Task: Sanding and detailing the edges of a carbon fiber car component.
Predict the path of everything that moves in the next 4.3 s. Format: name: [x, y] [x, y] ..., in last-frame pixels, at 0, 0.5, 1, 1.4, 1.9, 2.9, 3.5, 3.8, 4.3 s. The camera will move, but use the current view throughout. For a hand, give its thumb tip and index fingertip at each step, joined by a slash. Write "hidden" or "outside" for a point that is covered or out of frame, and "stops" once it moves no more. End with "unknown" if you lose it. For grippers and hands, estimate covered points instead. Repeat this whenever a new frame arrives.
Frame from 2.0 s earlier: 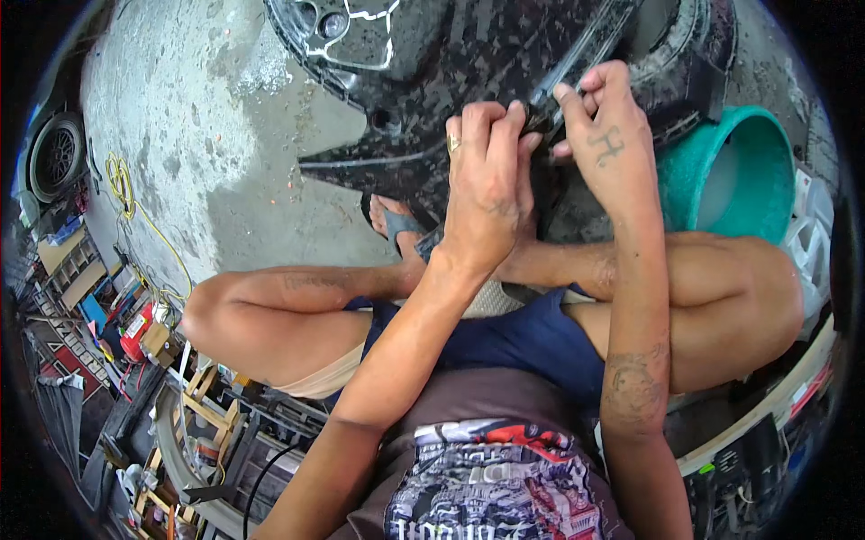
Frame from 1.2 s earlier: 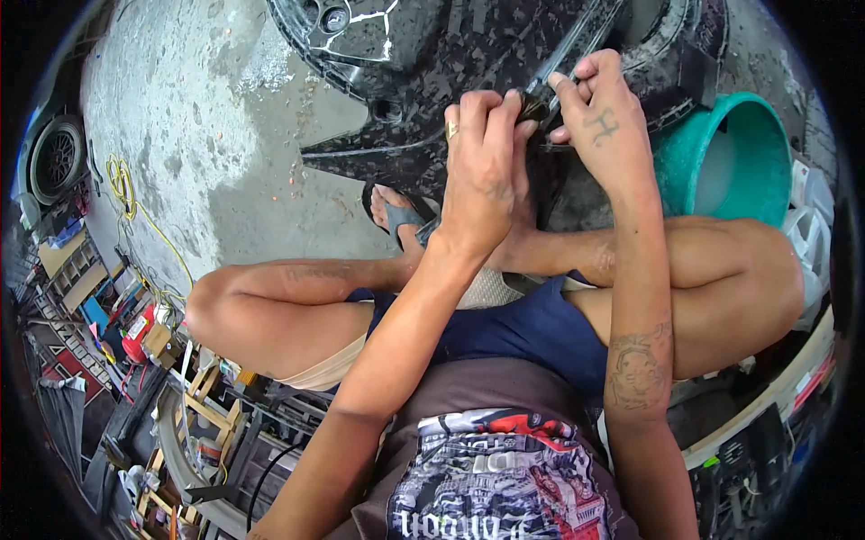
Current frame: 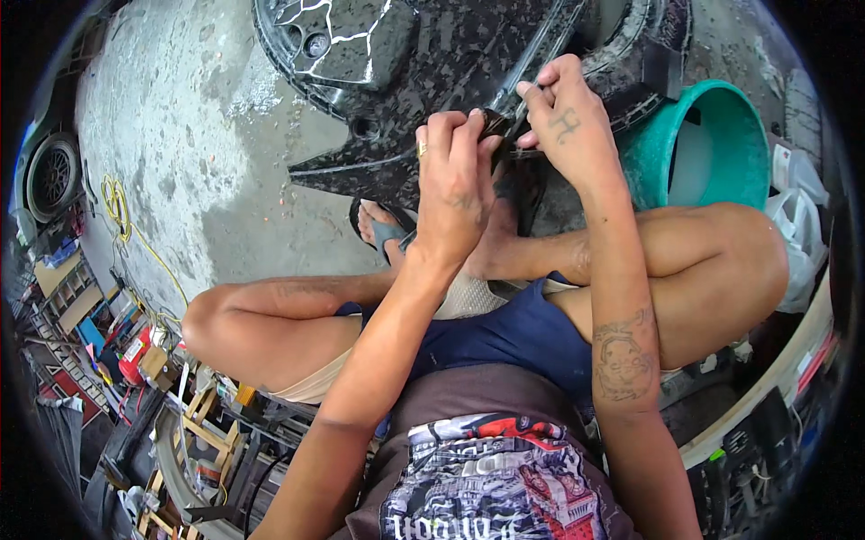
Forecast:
small folded dark sandpaper piece: [495, 123] [497, 120] [505, 106] [470, 98] [444, 143] [483, 120] [480, 104] [484, 101] [449, 139]
left hand: [490, 130]/[489, 105] [487, 140]/[480, 115] [495, 130]/[493, 104] [465, 110]/[452, 97] [445, 154]/[434, 128] [480, 123]/[480, 105] [471, 123]/[472, 101] [475, 120]/[474, 104] [448, 153]/[439, 132]
right hand: [523, 85]/[543, 82] [529, 81]/[544, 82] [534, 79]/[546, 78] [535, 77]/[545, 76] [496, 96]/[547, 73] [518, 80]/[540, 69] [512, 83]/[541, 74] [517, 78]/[539, 68] [490, 102]/[545, 69]

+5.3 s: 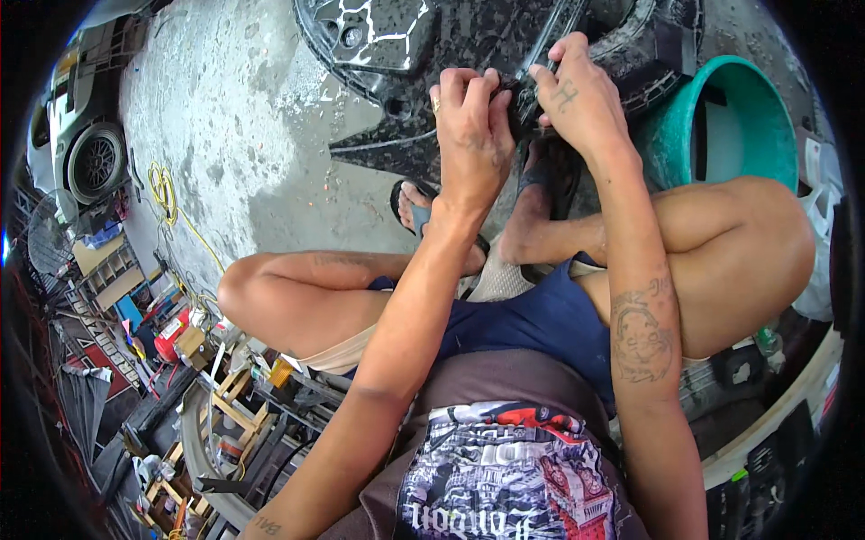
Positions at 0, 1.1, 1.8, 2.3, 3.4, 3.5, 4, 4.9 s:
small folded dark sandpaper piece: [506, 84] [507, 93] [461, 94] [511, 69] [518, 76] [509, 103] [436, 144] hidden
left hand: [497, 103]/[492, 87] [503, 94]/[500, 80] [465, 103]/[453, 89] [505, 88]/[500, 75] [514, 95]/[507, 81] [512, 98]/[509, 84] [441, 155]/[427, 142] [377, 150]/[403, 128]
right hand: [537, 67]/[559, 55] [541, 55]/[563, 45] [548, 55]/[580, 38] [570, 18]/[594, 3] stops

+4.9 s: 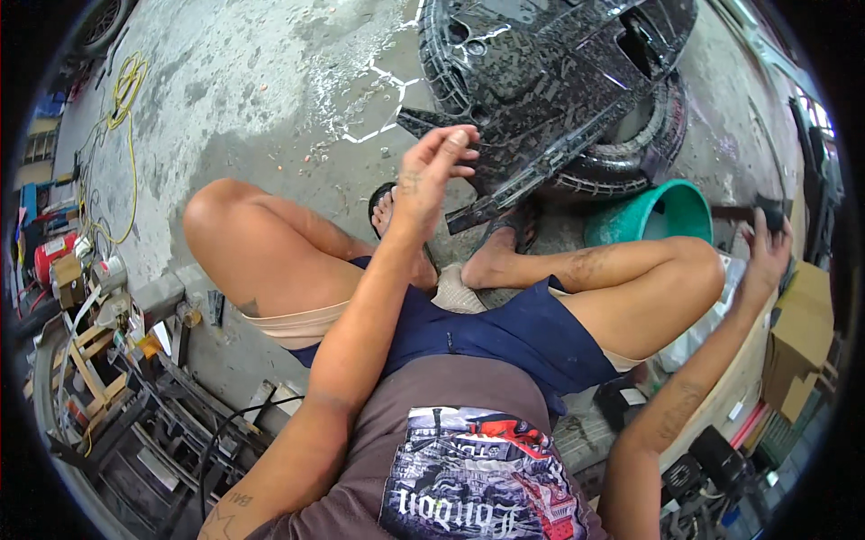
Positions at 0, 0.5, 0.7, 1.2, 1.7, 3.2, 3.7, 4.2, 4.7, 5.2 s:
black sandpaper sheet: [769, 212] [719, 174] [691, 157] [596, 115] [525, 110] [513, 118] [499, 125] [493, 115] [501, 117] [504, 117]
left hand: [462, 133]/[478, 131] [424, 125]/[434, 126] [455, 118]/[463, 120] [590, 116]/[582, 102] [516, 104]/[507, 92] [496, 111]/[487, 97] [499, 110]/[483, 91] [493, 110]/[479, 85] [500, 115]/[485, 98] [495, 115]/[487, 116]
right hand: [749, 211]/[763, 208] [654, 255]/[660, 248] [675, 249]/[678, 245] [610, 112]/[600, 97] [539, 103]/[536, 101] [535, 94]/[528, 95] [504, 135]/[501, 118] [508, 124]/[510, 114] [515, 110]/[513, 106] [522, 104]/[516, 100]

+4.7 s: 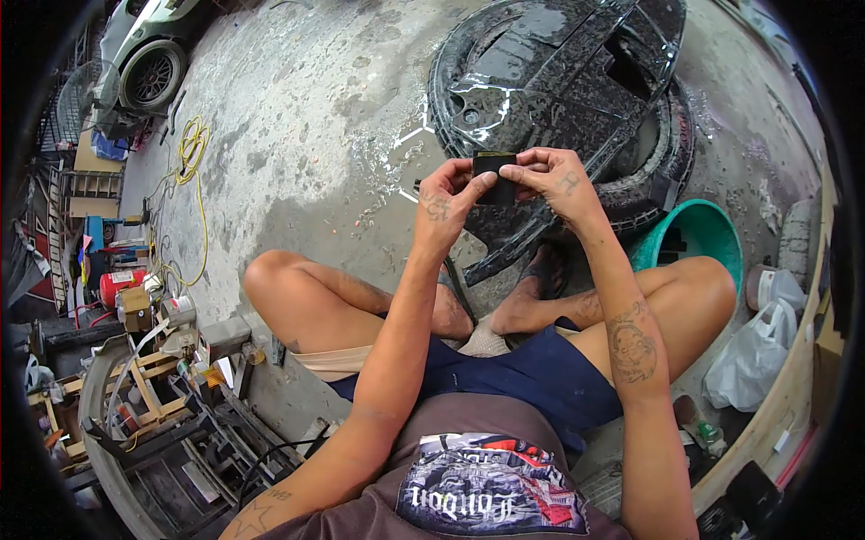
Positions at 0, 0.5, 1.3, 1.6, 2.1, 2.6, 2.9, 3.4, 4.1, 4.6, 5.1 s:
black sandpaper sheet: [495, 177] [498, 177] [496, 172] [508, 177] [500, 180] [500, 188] [506, 181] [501, 178] [497, 190] [497, 195] [502, 174]
left hand: [491, 176]/[481, 162] [488, 176]/[485, 178] [495, 183]/[492, 187] [500, 186]/[495, 199] [489, 179]/[487, 191] [487, 178]/[483, 183] [496, 179]/[490, 166] [488, 177]/[485, 165] [486, 192]/[484, 188] [480, 196]/[482, 184] [490, 166]/[488, 159]
right hand: [504, 169]/[507, 164] [510, 162]/[509, 158] [509, 165]/[508, 155] [507, 159]/[504, 156] [506, 173]/[504, 160] [506, 169]/[504, 172] [511, 158]/[510, 166] [507, 161]/[505, 160] [503, 186]/[503, 180] [501, 188]/[502, 185] [511, 171]/[506, 163]

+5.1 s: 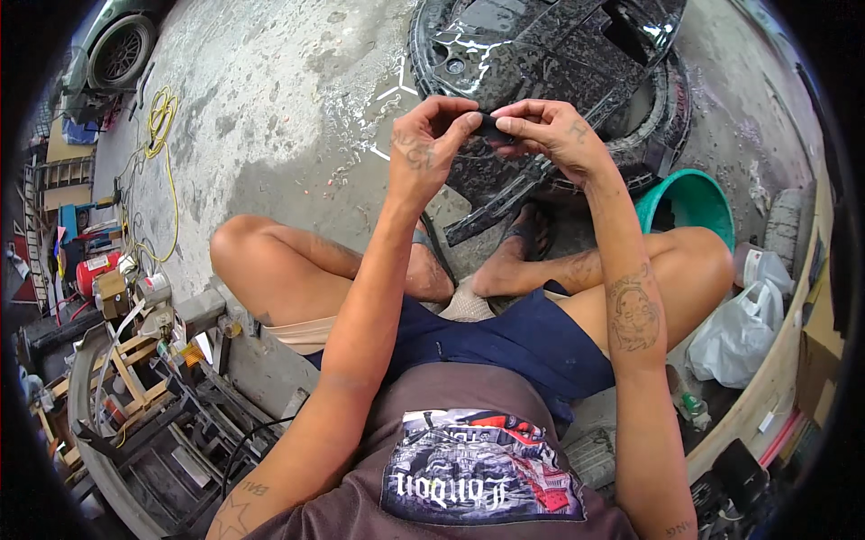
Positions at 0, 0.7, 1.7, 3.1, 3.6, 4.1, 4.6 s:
left hand: [477, 117]/[474, 110] [486, 104]/[488, 101] [521, 182]/[529, 178] [518, 175]/[531, 171] [529, 175]/[531, 172] stops
right hand: [500, 123]/[493, 115] [528, 115]/[539, 88] [582, 109]/[620, 114] stops

